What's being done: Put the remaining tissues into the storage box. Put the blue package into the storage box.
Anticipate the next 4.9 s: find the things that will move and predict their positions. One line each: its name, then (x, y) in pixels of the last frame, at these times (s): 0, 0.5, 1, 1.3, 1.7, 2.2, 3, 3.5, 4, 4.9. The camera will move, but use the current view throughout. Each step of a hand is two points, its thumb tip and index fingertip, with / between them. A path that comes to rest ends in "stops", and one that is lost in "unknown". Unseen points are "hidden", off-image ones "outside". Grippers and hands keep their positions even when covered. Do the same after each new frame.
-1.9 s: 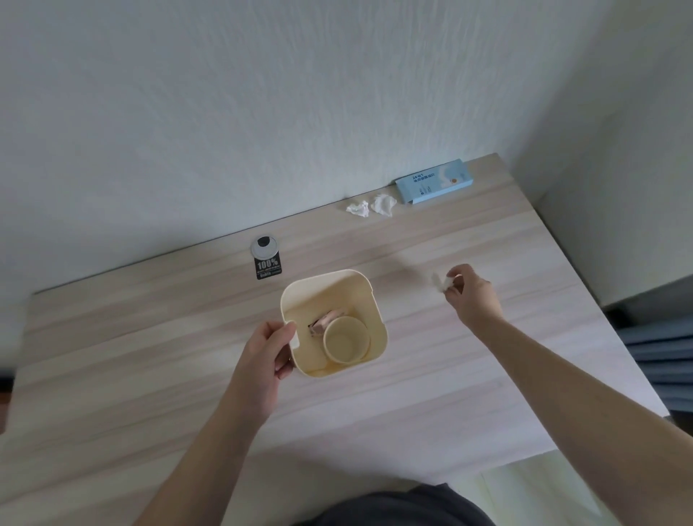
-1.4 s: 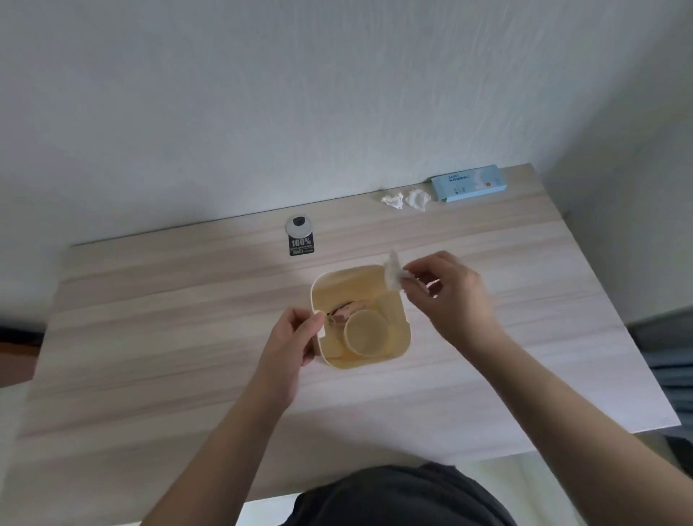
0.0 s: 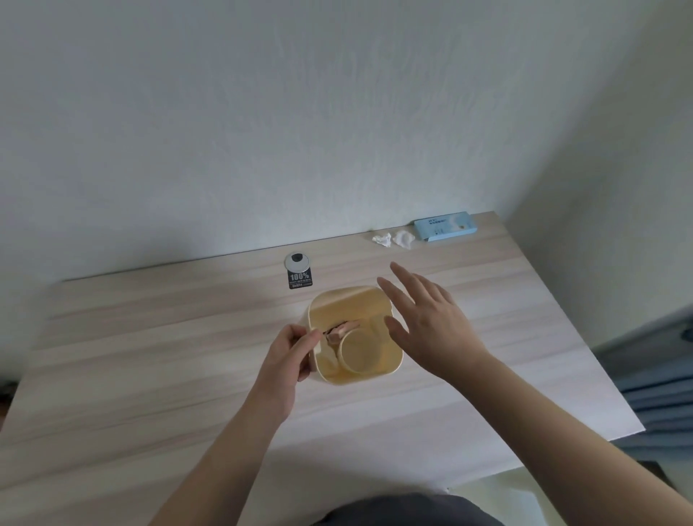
cream plastic storage box: (355, 335) (427, 321) (424, 280) (392, 268) (374, 251) (369, 262) (377, 265) (412, 267) (436, 268) (430, 245)
bunch of crumpled white tissues: (394, 239) (394, 239) (394, 239) (394, 239) (394, 239) (403, 231) (403, 236) (401, 283) (361, 355) (361, 355)
left hand: (319, 334)/(310, 343) (392, 326)/(393, 336) (396, 284)/(388, 296) (365, 271)/(360, 282) (348, 253)/(341, 267) (343, 265)/(339, 278) (353, 267)/(345, 281) (391, 276)/(384, 285) (412, 280)/(409, 288) (404, 247)/(399, 256)
right hand: (388, 317)/(385, 281) (482, 303)/(472, 271) (457, 256)/(441, 232) (422, 237)/(411, 229) (388, 253)/(375, 236) (387, 249)/(380, 235) (400, 236)/(399, 233) (413, 282)/(405, 279) (439, 271)/(422, 270) (446, 235)/(445, 222)

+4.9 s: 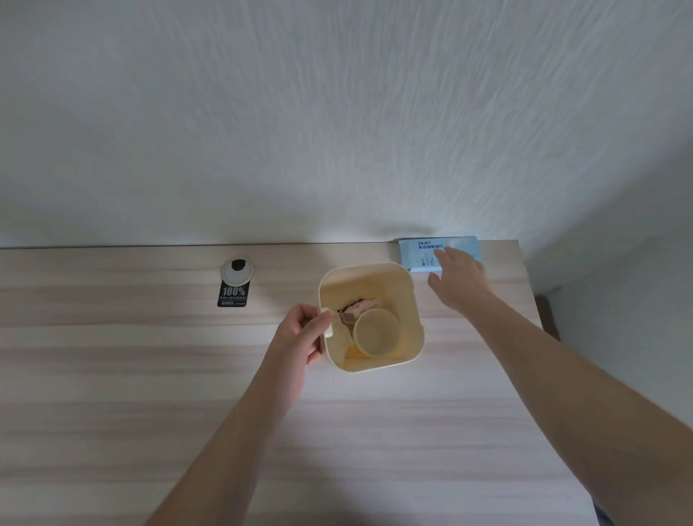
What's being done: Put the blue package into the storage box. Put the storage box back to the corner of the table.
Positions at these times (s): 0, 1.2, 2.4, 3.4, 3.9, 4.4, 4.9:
cream plastic storage box: (371, 317) (382, 340) (384, 456) (377, 469) (405, 501) outside outside
blue package: (437, 253) (458, 290) (401, 434) (364, 452) (419, 470) stops
left hand: (329, 315)/(319, 326) (341, 339)/(331, 351) (353, 449)/(340, 461) (331, 468)/(316, 471) (339, 497)/(334, 492) outside outside
right hand: (433, 273)/(439, 251) (441, 291)/(469, 262) (378, 473)/(433, 395) (411, 479)/(387, 451) (512, 492)/(486, 441) outside/(453, 472) outside

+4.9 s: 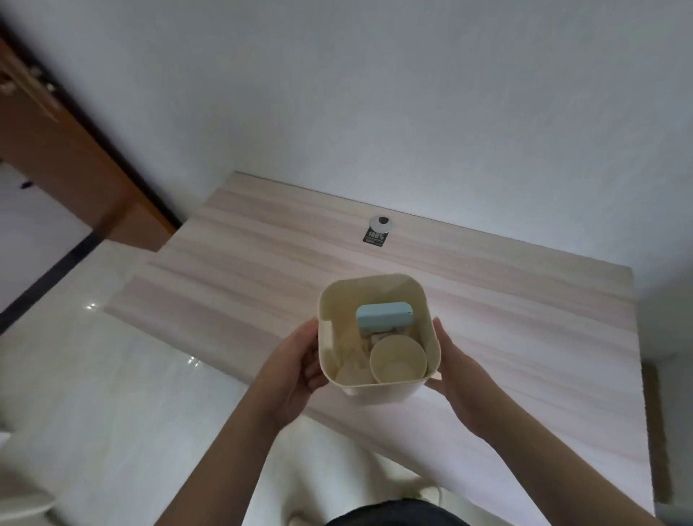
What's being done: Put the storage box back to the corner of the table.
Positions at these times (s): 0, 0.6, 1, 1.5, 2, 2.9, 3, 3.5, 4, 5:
cream plastic storage box: (379, 335) (51, 472) outside outside outside outside outside (36, 150) (89, 132) (195, 158)
left hand: (328, 320)/(319, 344) outside/(26, 487) outside outside outside outside outside (22, 151)/(18, 155) (82, 121)/(87, 129) (199, 136)/(197, 148)
right hand: (432, 316)/(397, 318) (90, 428)/(84, 437) outside outside outside outside outside (40, 131)/(53, 150) (94, 128)/(100, 134) (191, 168)/(210, 174)

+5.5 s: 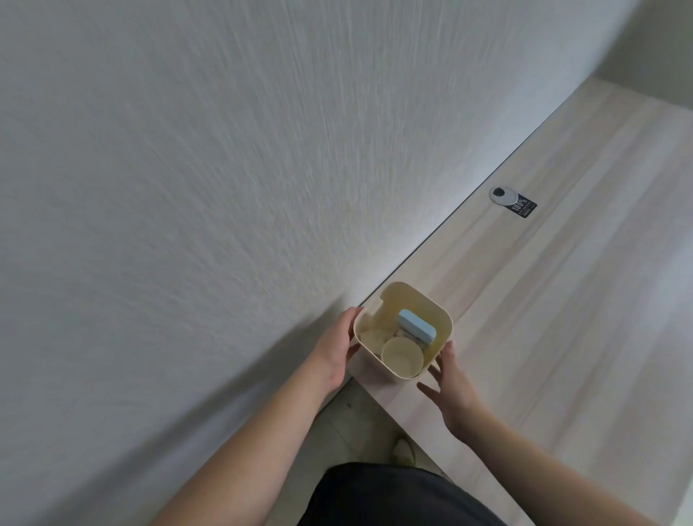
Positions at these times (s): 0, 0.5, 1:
cream plastic storage box: (403, 331) (398, 324) (382, 305)
left hand: (361, 310)/(381, 320) (344, 339)/(363, 331) (333, 321)/(354, 313)
right hand: (449, 337)/(429, 337) (440, 312)/(426, 310) (425, 299)/(412, 297)

